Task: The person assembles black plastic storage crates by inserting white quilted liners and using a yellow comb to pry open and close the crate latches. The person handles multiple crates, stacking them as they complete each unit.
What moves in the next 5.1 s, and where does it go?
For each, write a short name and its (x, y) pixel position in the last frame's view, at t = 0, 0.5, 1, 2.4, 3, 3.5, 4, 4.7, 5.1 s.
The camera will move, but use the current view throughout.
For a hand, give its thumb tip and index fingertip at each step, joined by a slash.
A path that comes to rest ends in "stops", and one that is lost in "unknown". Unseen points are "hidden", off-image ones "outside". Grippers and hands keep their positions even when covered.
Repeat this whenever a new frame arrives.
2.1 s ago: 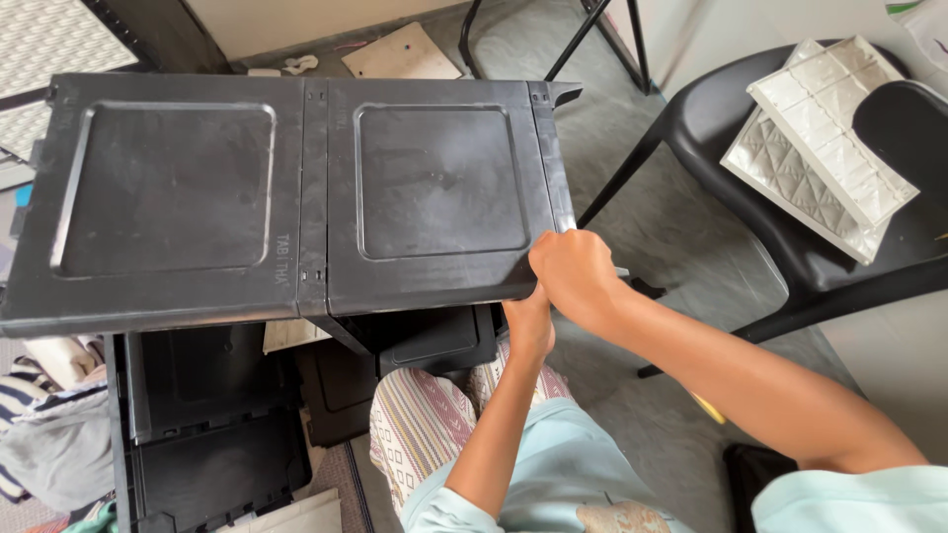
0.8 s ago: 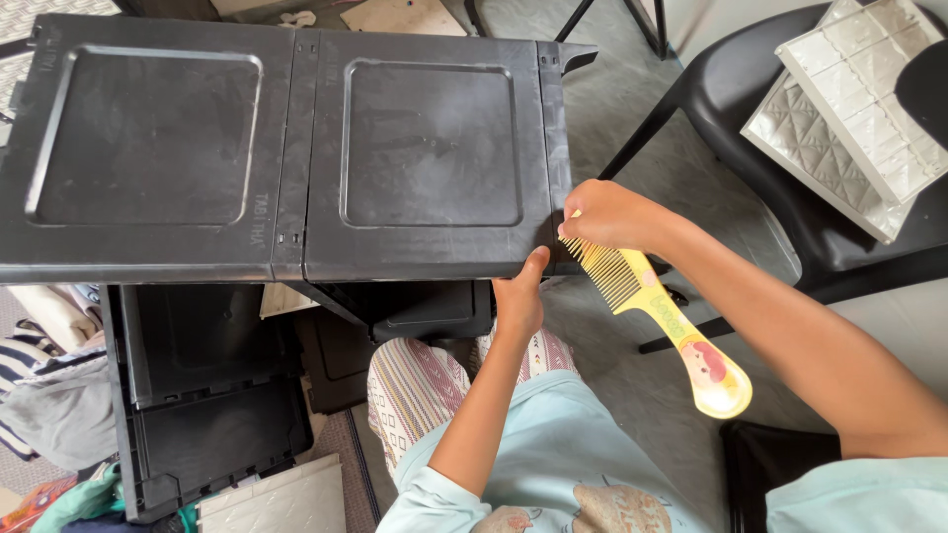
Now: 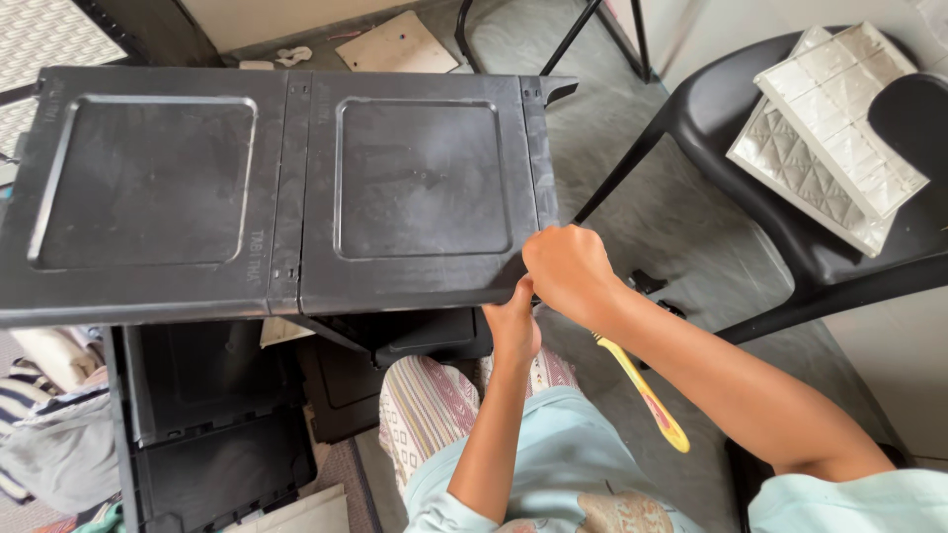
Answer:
black plastic crate unit: (292, 201) (299, 209) (312, 230) (330, 207) (370, 217) (360, 214) (367, 255) stops
yellow comb: (619, 355) (644, 383) (632, 342) (598, 342) (688, 369) (679, 385) (565, 348) (479, 316) (532, 253)
black plastic crate foot: hidden hidden hidden (574, 277) (585, 277) (578, 276) (571, 272) (564, 273) (556, 286)
left hand: (531, 274)/(521, 257) (524, 268)/(514, 257) (521, 285)/(496, 262) (507, 263)/(487, 250) (552, 276)/(549, 270) (539, 270)/(539, 271) (562, 297)/(560, 314) (509, 255)/(516, 221) (516, 270)/(524, 228)
right hand: (544, 275)/(551, 260) (548, 271)/(554, 263) (549, 262)/(562, 263) (610, 276)/(608, 281) (580, 285)/(576, 280) (577, 285)/(567, 290) (602, 225)/(591, 248) (554, 238)/(536, 242) (542, 243)/(528, 254)

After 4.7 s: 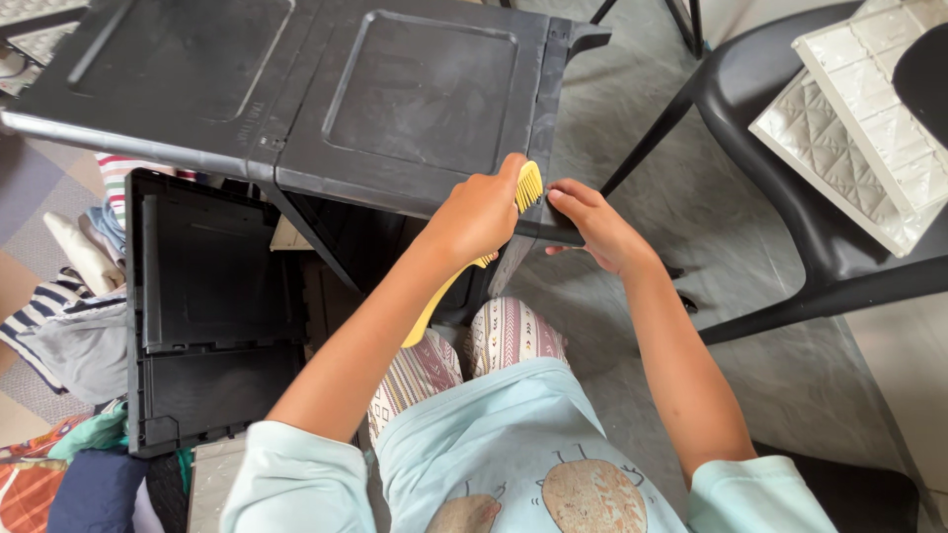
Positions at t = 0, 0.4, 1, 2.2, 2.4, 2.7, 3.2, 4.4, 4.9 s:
yellow comb: (467, 259) (528, 203) (451, 320) (501, 223) (519, 227) (445, 282) (551, 301) (470, 162) (463, 125)
black plastic crate foot: (560, 230) (548, 240) (520, 267) (551, 283) (555, 285) (539, 292) (600, 289) (564, 222) (564, 222)
black plastic crate foot: (588, 37) (588, 37) (588, 37) (588, 37) (588, 37) (588, 37) (588, 37) (588, 37) (558, 12)
left hand: (502, 201)/(514, 168) (509, 218)/(522, 177) (490, 253)/(497, 213) (499, 259)/(503, 222) (532, 285)/(514, 250) (512, 272)/(502, 241) (557, 308)/(598, 280) (513, 88)/(516, 51) (511, 52)/(523, 7)
right hand: (555, 194)/(537, 197) (540, 195)/(527, 207) (521, 232)/(507, 234) (533, 268)/(541, 242) (536, 262)/(548, 244) (537, 265)/(555, 253) (611, 269)/(611, 264) (583, 69)/(595, 57) (559, 47)/(559, 54)

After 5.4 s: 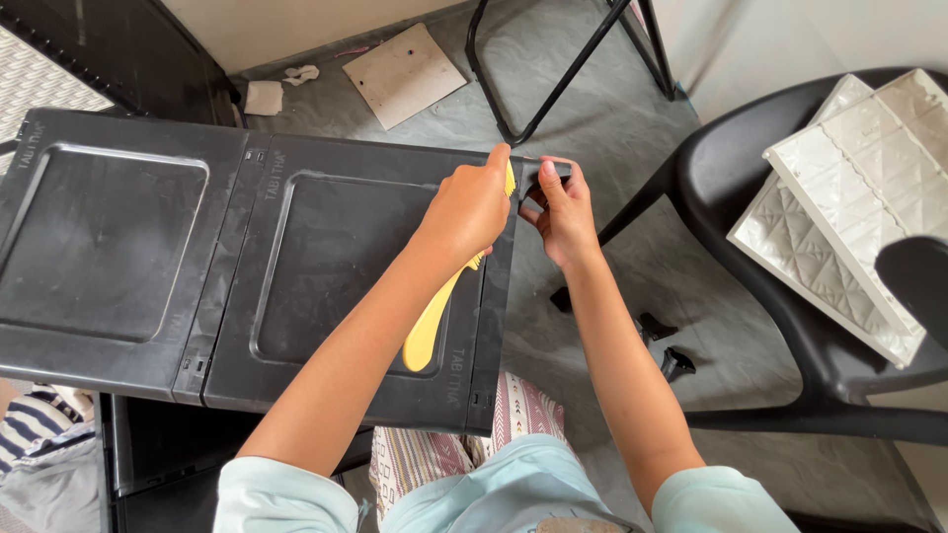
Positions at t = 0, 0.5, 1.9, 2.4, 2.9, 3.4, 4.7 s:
black plastic crate unit: (233, 269) (233, 269) (233, 269) (233, 269) (233, 269) (259, 256) (281, 240)
yellow comb: (461, 269) (457, 271) (538, 380) (600, 398) (632, 400) (655, 382) (599, 419)
black plastic crate foot: (545, 176) (543, 176) (613, 284) (587, 347) stops
left hand: (489, 195)/(500, 148) (493, 195)/(502, 151) (565, 313)/(570, 249) (616, 359)/(614, 312) (600, 395)/(599, 359) (474, 368)/(472, 340) (504, 345)/(492, 319)
right hand: (546, 160)/(541, 159) (547, 159)/(542, 157) (630, 247)/(616, 244) (638, 331)/(644, 299) (603, 365)/(597, 312) (562, 346)/(590, 329) (526, 325)/(544, 319)

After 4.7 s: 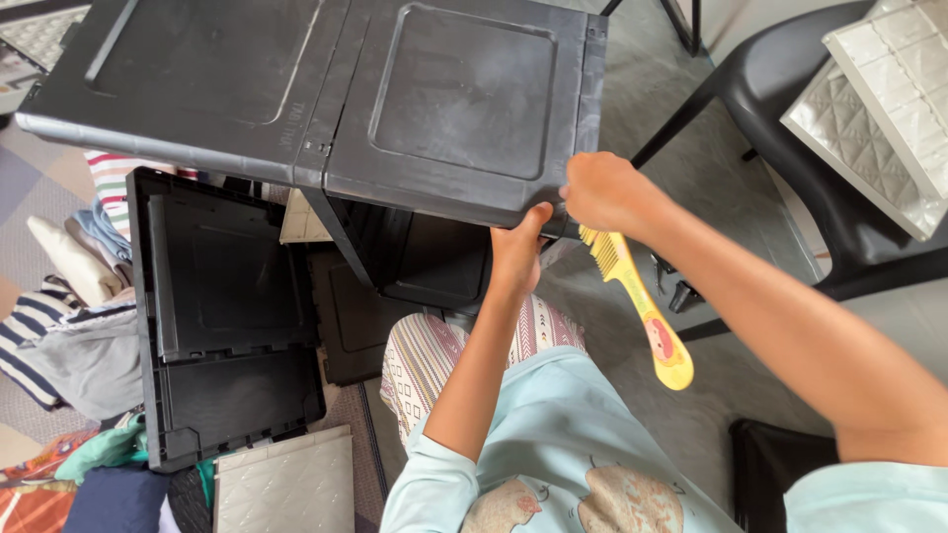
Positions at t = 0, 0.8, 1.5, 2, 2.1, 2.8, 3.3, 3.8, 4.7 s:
black plastic crate unit: (338, 104) (310, 101) (314, 88) (316, 91) (322, 91) (323, 98) (312, 103) (320, 103) (317, 91)
yellow comb: (630, 281) (617, 268) (588, 291) (616, 299) (621, 294) (644, 272) (597, 302) stops
left hand: (545, 208)/(535, 189) (520, 215)/(509, 198) (510, 211)/(499, 188) (522, 213)/(510, 197) (526, 212)/(519, 198) (546, 212)/(537, 195) (547, 211)/(535, 196) (532, 212)/(525, 202) (516, 215)/(509, 209)
right hand: (569, 187)/(585, 188) (552, 204)/(556, 216) (534, 219)/(532, 226) (577, 202)/(572, 219) (584, 201)/(577, 203) (574, 191)/(585, 185) (563, 198)/(570, 188) (555, 207)/(563, 192) (553, 209)/(561, 205)

